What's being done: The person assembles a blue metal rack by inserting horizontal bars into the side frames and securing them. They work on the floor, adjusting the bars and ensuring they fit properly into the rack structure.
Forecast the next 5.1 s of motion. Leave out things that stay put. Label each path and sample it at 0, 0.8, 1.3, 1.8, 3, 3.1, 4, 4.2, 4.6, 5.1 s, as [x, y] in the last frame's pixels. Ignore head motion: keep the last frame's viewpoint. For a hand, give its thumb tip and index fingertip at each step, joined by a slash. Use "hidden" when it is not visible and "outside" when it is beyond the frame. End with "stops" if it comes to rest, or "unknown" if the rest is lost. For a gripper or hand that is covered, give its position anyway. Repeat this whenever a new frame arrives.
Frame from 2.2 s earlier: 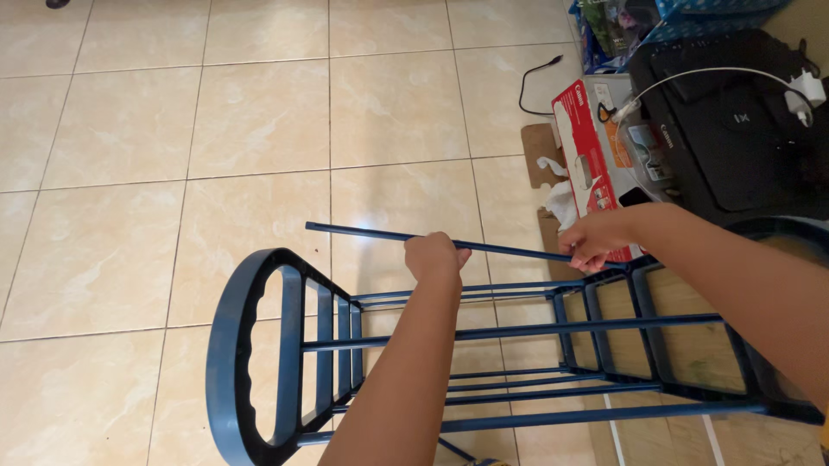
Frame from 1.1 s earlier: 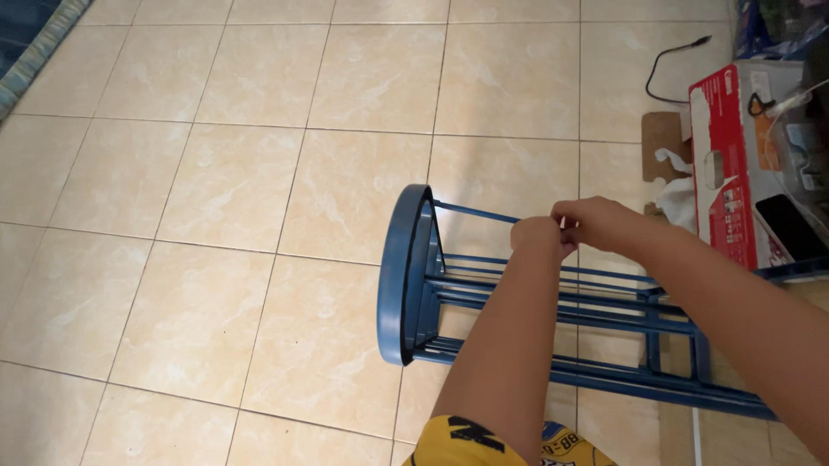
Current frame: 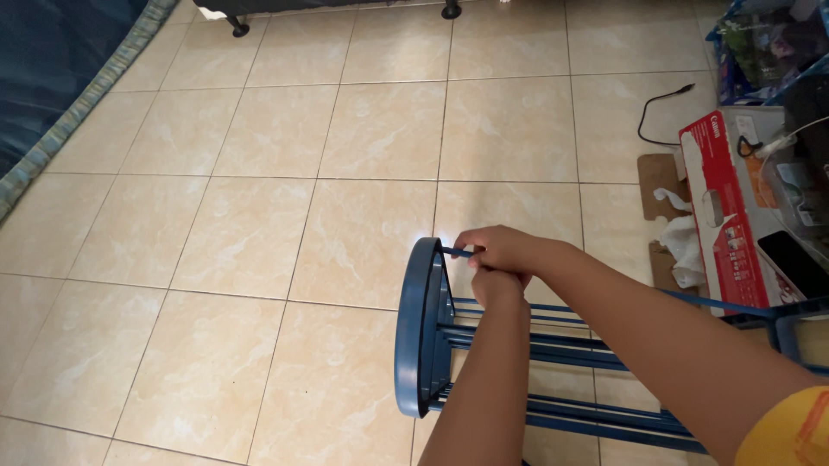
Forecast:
blue metal rack: [576, 356] [576, 356] [576, 356] [576, 356] [557, 353] [560, 356] [562, 358] [563, 363] [569, 358] [595, 378]
blue metal bar: [570, 272] [570, 257] [564, 242] [571, 265] hidden hidden [565, 274] [568, 277] [591, 287] [616, 285]
left hand: [482, 256]/[497, 252] [502, 211]/[487, 201] [524, 204]/[508, 200] [508, 219]/[505, 207] [436, 237]/[445, 242] [437, 239]/[447, 241] [452, 240]/[446, 232] [453, 255]/[435, 233] [456, 267]/[469, 263] [407, 268]/[413, 267]
right hand: [471, 263]/[457, 253] [493, 239]/[486, 230] [493, 226]/[480, 206] [491, 230]/[472, 212] [476, 235]/[463, 225] [478, 235]/[464, 221] [477, 255]/[456, 235] [480, 257]/[457, 238] [482, 263]/[461, 249] [493, 255]/[476, 247]

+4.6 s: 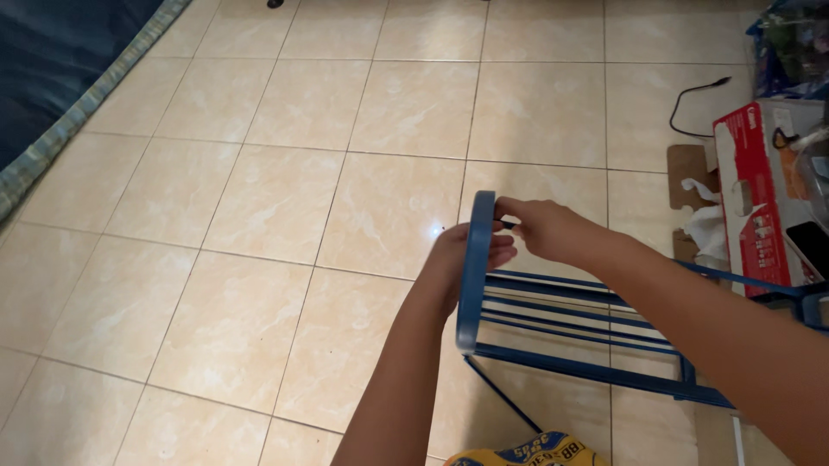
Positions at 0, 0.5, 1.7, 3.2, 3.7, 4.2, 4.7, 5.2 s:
blue metal rack: [596, 321] [638, 321] [602, 330] [565, 336] [593, 317] [626, 307] [607, 305] [604, 301]
blue metal bar: [622, 255] [640, 255] [630, 267] [608, 231] [633, 251] [603, 263] [595, 271] [587, 274]
left hand: [490, 228]/[502, 226] [459, 210]/[462, 212] [494, 256]/[474, 253] [502, 231]/[470, 197] [476, 228]/[486, 212] [480, 227]/[489, 235] [474, 227]/[473, 234] [474, 224]/[477, 231]
right hand: [513, 229]/[492, 214] [525, 220]/[509, 213] [505, 230]/[494, 240] [522, 205]/[513, 190] [517, 229]/[498, 217] [493, 236]/[479, 229] [499, 251]/[477, 241] [497, 263]/[488, 259]

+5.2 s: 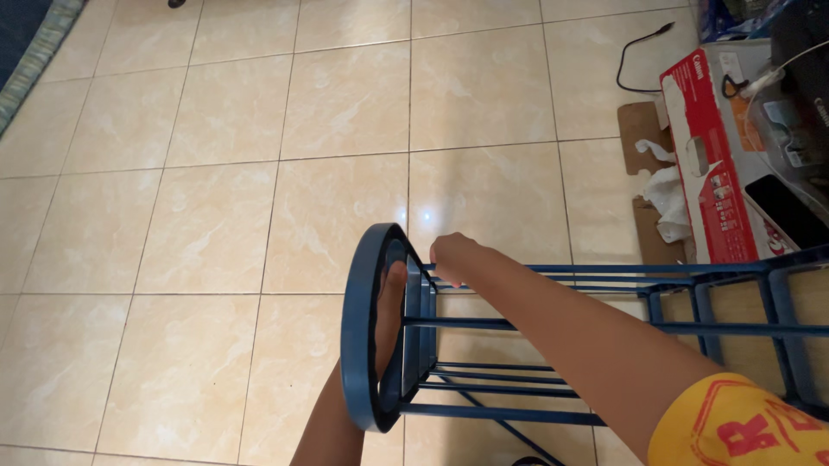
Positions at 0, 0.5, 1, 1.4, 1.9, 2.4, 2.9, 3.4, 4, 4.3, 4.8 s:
blue metal rack: [551, 334] [513, 344] [509, 367] [508, 362] [530, 347] [604, 362] [628, 347] [614, 338] [592, 325] stops
blue metal bar: [551, 269] [533, 254] [555, 251] [553, 252] [552, 254] [584, 262] stops
left hand: [400, 262]/[411, 263] [414, 261]/[402, 232] [405, 270]/[399, 241] [401, 273]/[398, 244] [424, 262]/[415, 227] [477, 141]/[452, 90] [710, 309]/[687, 281] [668, 326]/[672, 288] [674, 427]/[630, 314] outside [521, 464]/[506, 438]
right hand: [453, 276]/[443, 271] [435, 269]/[452, 269] [453, 273]/[465, 267] [448, 273]/[455, 264] [462, 255]/[463, 237] [616, 206]/[621, 165] outside outside outside outside outside/[528, 452]

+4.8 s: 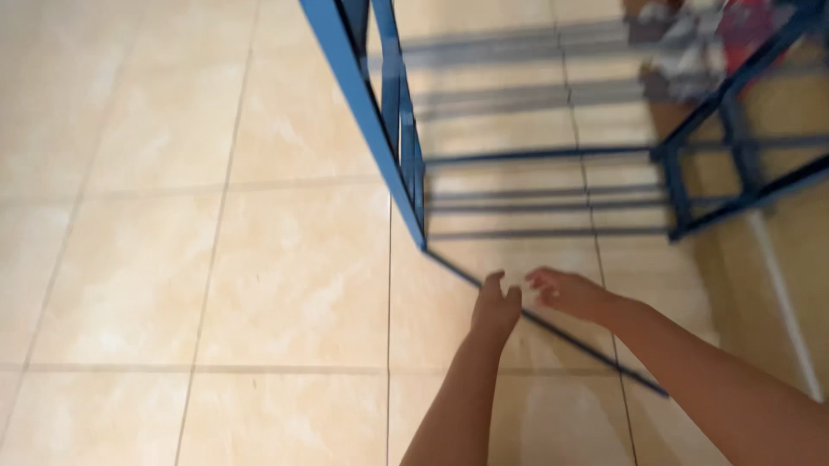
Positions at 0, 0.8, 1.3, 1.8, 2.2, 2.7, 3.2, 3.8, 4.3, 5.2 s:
blue metal bar: [541, 322] [538, 321] [532, 287] [567, 272] [676, 248] outside outside outside outside outside
left hand: [517, 287]/[500, 273] [501, 291]/[465, 285] [533, 294]/[527, 283] [567, 299]/[562, 275] [702, 287]/[675, 285] unknown
right hand: [535, 299]/[524, 281] [575, 330]/[557, 319] [547, 307]/[547, 297] [548, 298]/[539, 293] [581, 295]/[571, 275] [746, 152]/[766, 145] outside outside outside outside

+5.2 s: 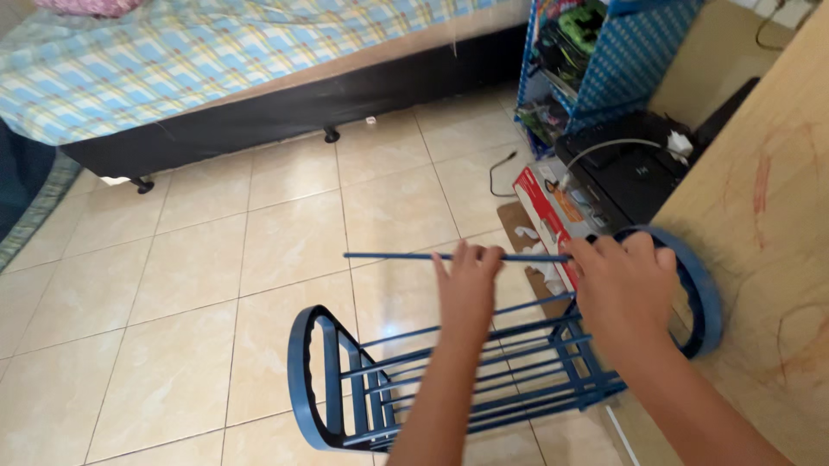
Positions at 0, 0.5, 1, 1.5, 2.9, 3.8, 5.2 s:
blue metal bar: [479, 256] [415, 240] [441, 264] [454, 273] [465, 286] [483, 282] [464, 276]
left hand: [503, 266]/[498, 256] [439, 244]/[445, 240] [464, 272]/[468, 266] [480, 274]/[477, 276] [483, 287]/[482, 292] [476, 289]/[484, 279] [486, 272]/[489, 273]
right hand: [576, 265]/[568, 252] [554, 272]/[557, 255] [557, 256]/[549, 252] [564, 249]/[555, 247] [566, 258]/[558, 256] [586, 262]/[582, 256] [583, 250]/[578, 252]

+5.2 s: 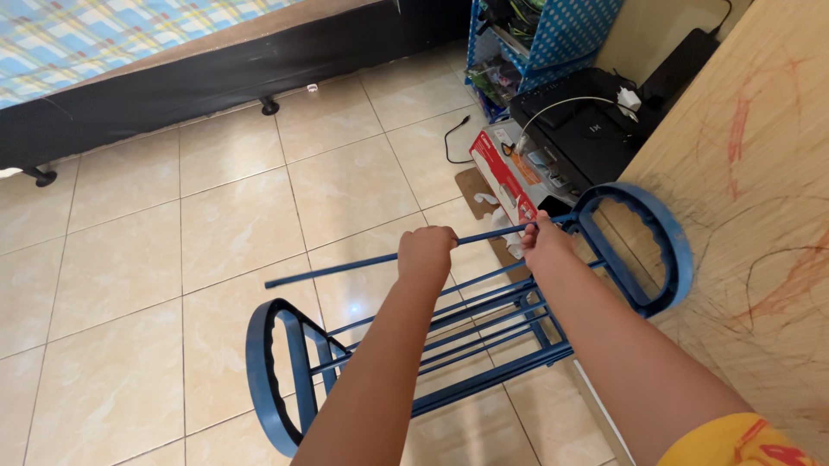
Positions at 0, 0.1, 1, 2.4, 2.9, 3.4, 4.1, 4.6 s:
blue metal bar: [425, 250] [425, 248] [439, 258] [441, 263] [435, 258] stops
left hand: [449, 244]/[452, 245] [451, 242]/[451, 242] [463, 247]/[462, 256] [387, 284]/[391, 278] [366, 296]/[361, 282] [362, 288]/[360, 274] [362, 273]/[366, 272] [389, 272]/[388, 268]
right hand: [542, 212]/[538, 214] [543, 213]/[535, 214] [551, 216]/[539, 216] [520, 222]/[517, 222] [497, 228]/[506, 221] [370, 273]/[367, 268] [425, 235]/[424, 223] [544, 220]/[540, 222]

